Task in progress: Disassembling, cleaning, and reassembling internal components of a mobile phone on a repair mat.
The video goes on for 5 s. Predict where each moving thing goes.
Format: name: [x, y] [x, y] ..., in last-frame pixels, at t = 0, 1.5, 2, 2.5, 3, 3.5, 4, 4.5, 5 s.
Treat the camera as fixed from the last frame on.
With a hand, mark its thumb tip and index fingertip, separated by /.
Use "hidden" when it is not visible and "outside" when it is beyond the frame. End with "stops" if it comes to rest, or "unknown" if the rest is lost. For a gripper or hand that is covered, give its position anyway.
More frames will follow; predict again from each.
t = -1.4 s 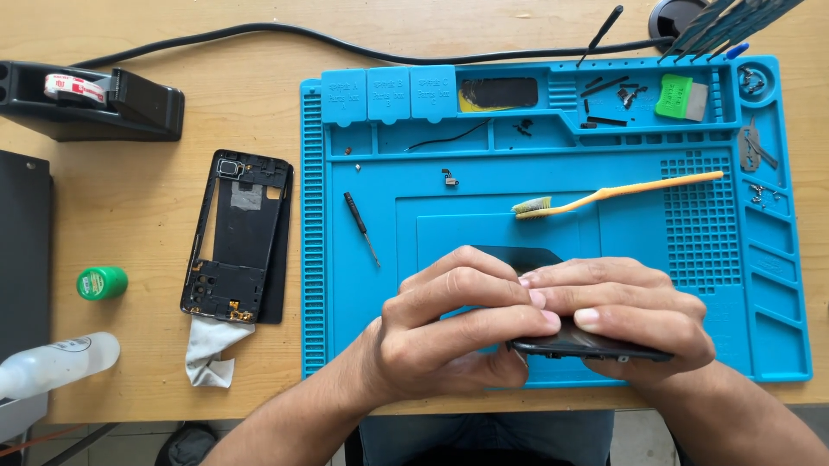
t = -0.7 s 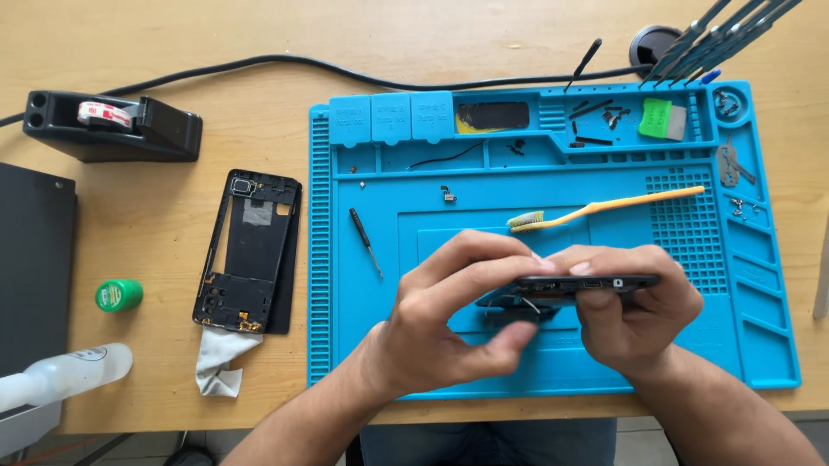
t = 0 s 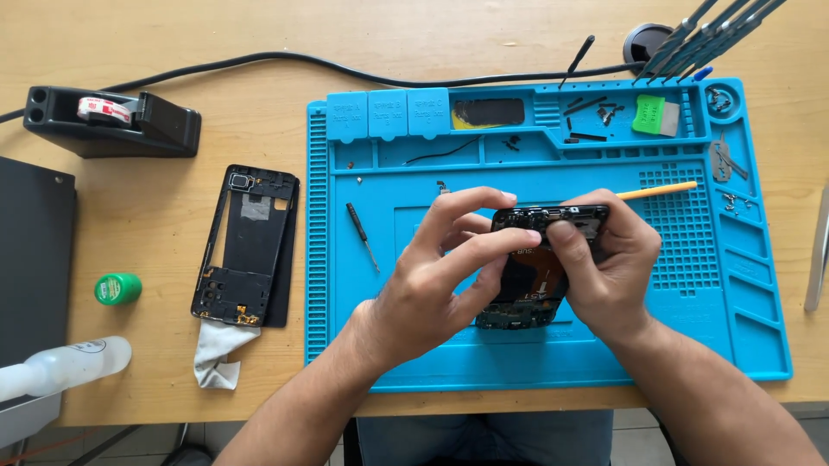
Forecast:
opened phone with orange flex cable: [534, 265] [539, 274] [540, 278] [548, 287] [552, 283] [554, 289] [555, 287] [558, 295] [559, 298]
left hand: [499, 253]/[530, 240] [516, 274]/[531, 266] [513, 267]/[503, 235] [520, 282]/[513, 262] [525, 307]/[519, 260] [518, 289]/[513, 273] [517, 308]/[527, 296] [513, 306]/[525, 301] [522, 318]/[525, 304]
right hand: [560, 227]/[559, 221] [555, 230]/[565, 210] [557, 251]/[575, 227] [558, 285]/[578, 261] [573, 284]/[597, 261] [552, 298]/[585, 268] [541, 291]/[569, 266] [532, 297]/[563, 277] [530, 298]/[563, 284]

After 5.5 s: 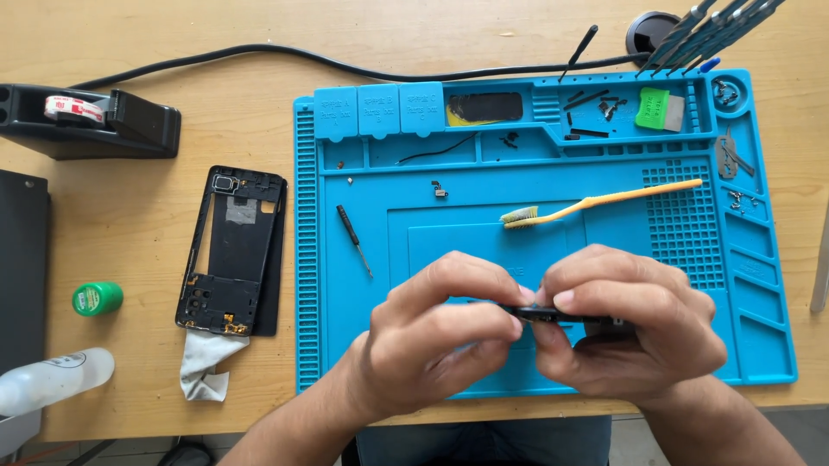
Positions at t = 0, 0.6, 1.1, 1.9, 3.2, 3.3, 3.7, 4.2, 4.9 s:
opened phone with orange flex cable: [557, 316] [550, 240] [548, 225] [545, 233] [541, 278] [546, 273] [540, 288] [539, 296] [538, 307]
left hand: [511, 332]/[514, 322] [496, 270]/[513, 245] [484, 265]/[508, 223] [486, 263]/[506, 241] [496, 265]/[502, 252] [499, 271]/[503, 261] [502, 300]/[507, 283] [512, 309]/[508, 290] [517, 330]/[509, 299]
right hand: [532, 311]/[566, 296] [574, 191]/[593, 163] [548, 181]/[583, 140] [545, 195]/[576, 153] [533, 270]/[567, 238] [533, 269]/[572, 247] [532, 282]/[540, 302] [530, 307]/[587, 295] [534, 301]/[568, 282]

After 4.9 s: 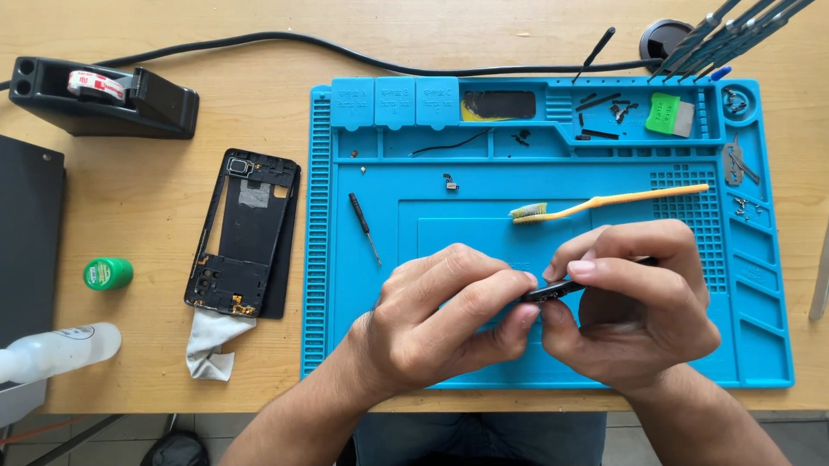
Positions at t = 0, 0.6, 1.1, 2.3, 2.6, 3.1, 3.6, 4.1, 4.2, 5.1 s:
opened phone with orange flex cable: [552, 291] [547, 296] [545, 297] [526, 240] [527, 218] [463, 284] [478, 290] [467, 282] [461, 286] [466, 281]
small silver and black phone component: [451, 184] [451, 184] [451, 184] [451, 184] [451, 184] [451, 184] [451, 184] [451, 184] [451, 184] [546, 296]
left hand: [532, 310]/[526, 281] [527, 315]/[523, 283] [527, 314]/[519, 282] [485, 210]/[485, 195] [503, 205]/[508, 157] [466, 251]/[486, 234] [497, 309]/[517, 285] [502, 323]/[533, 279] [498, 324]/[530, 282] [491, 284]/[505, 280]
right hand: [546, 288]/[581, 270] [544, 296]/[576, 276] [539, 293]/[573, 275] [548, 216]/[546, 150] [567, 187]/[570, 141] unknown

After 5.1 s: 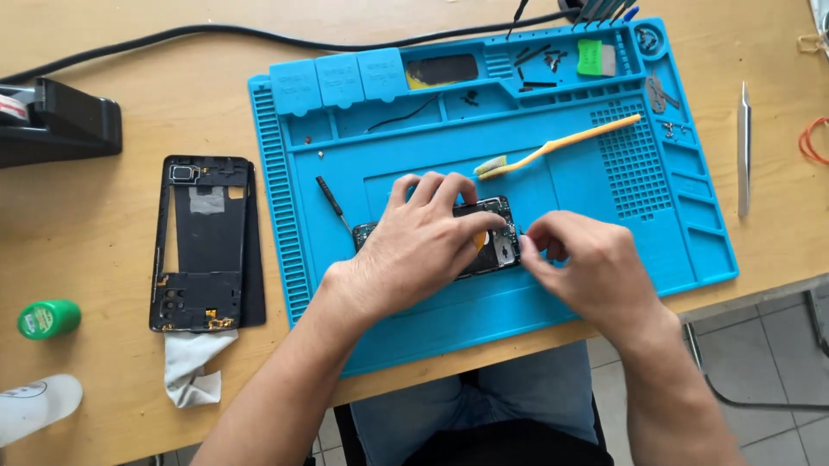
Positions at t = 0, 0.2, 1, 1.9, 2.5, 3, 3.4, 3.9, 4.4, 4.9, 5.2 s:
small silver and black phone component: [523, 241] [499, 237] [503, 230] [490, 231] hidden hidden hidden hidden hidden hidden hidden
left hand: [471, 239]/[483, 233] [471, 232]/[488, 230] [468, 225]/[488, 228] [460, 203]/[472, 195] [477, 242]/[496, 240] [476, 246]/[502, 233] [478, 248]/[502, 233] [413, 196]/[436, 174] [326, 189]/[319, 145] [321, 174]/[309, 139] [296, 123]/[289, 119]
right hand: [527, 240]/[531, 243] [507, 243]/[509, 246] [510, 241]/[506, 226] [500, 235]/[493, 226] [600, 166]/[592, 161] [536, 235]/[514, 232] [539, 232]/[510, 228] [585, 202]/[569, 190] [576, 202]/[564, 196] [568, 204]/[553, 198] [571, 204]/[555, 200]

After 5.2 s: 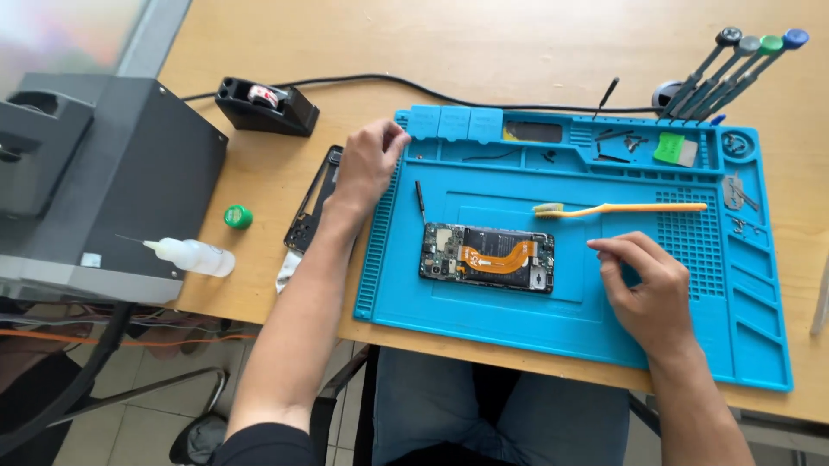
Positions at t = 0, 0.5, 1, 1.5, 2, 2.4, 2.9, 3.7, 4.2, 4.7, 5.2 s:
gray precision screwdriver with black cap: [696, 76] [696, 76] [696, 76] [696, 76] [696, 76] [696, 76] [696, 76] [696, 76] [685, 74] outside outside
left hand: [412, 142]/[409, 139] [409, 153]/[414, 152] [413, 142]/[409, 149] [416, 144]/[422, 144] [414, 153]/[412, 152] [505, 158]/[501, 156] [545, 152]/[541, 152] [414, 300]/[416, 290] [404, 308]/[414, 300] [403, 304]/[421, 296] [403, 302]/[422, 295]
right hand: [603, 253]/[589, 245] [605, 246]/[589, 241] [605, 244]/[586, 241] [606, 244]/[588, 240] [606, 243]/[588, 238] [607, 240]/[592, 236] [613, 237]/[597, 231] [745, 48]/[749, 18] [676, 61]/[712, 61] outside outside

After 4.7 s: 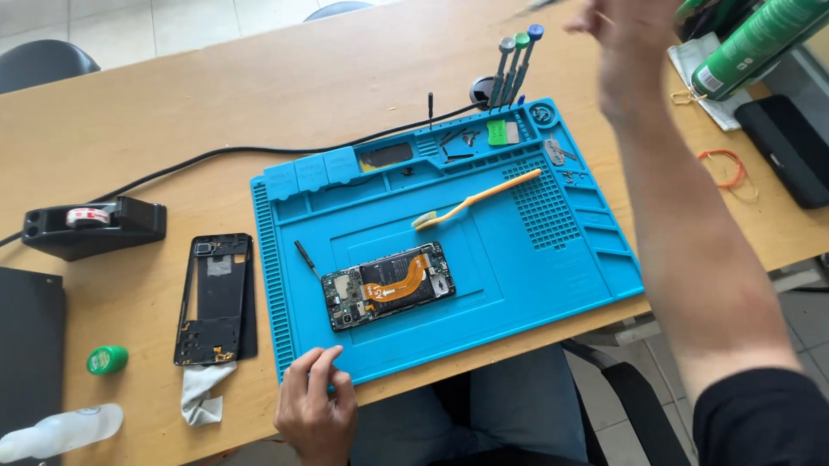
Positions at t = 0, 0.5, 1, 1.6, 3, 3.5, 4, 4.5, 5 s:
gray precision screwdriver with black cap: [602, 17] [649, 168] [657, 164] [451, 183] [453, 195] [447, 196] [448, 195] [449, 195] [446, 202]
left hand: [324, 366]/[339, 349] [325, 363]/[340, 348] [331, 359]/[342, 348] [396, 215]/[397, 216] [411, 232]/[409, 230] [413, 234]/[411, 228] [412, 234]/[412, 227] [364, 224]/[343, 200] [312, 249]/[295, 220]
right hand: outside [668, 160]/[665, 163] [681, 157]/[677, 160] [464, 170]/[460, 174] [451, 205]/[487, 174] [444, 209]/[478, 175] [446, 208]/[481, 173] [443, 215]/[470, 170] [440, 219]/[462, 184]

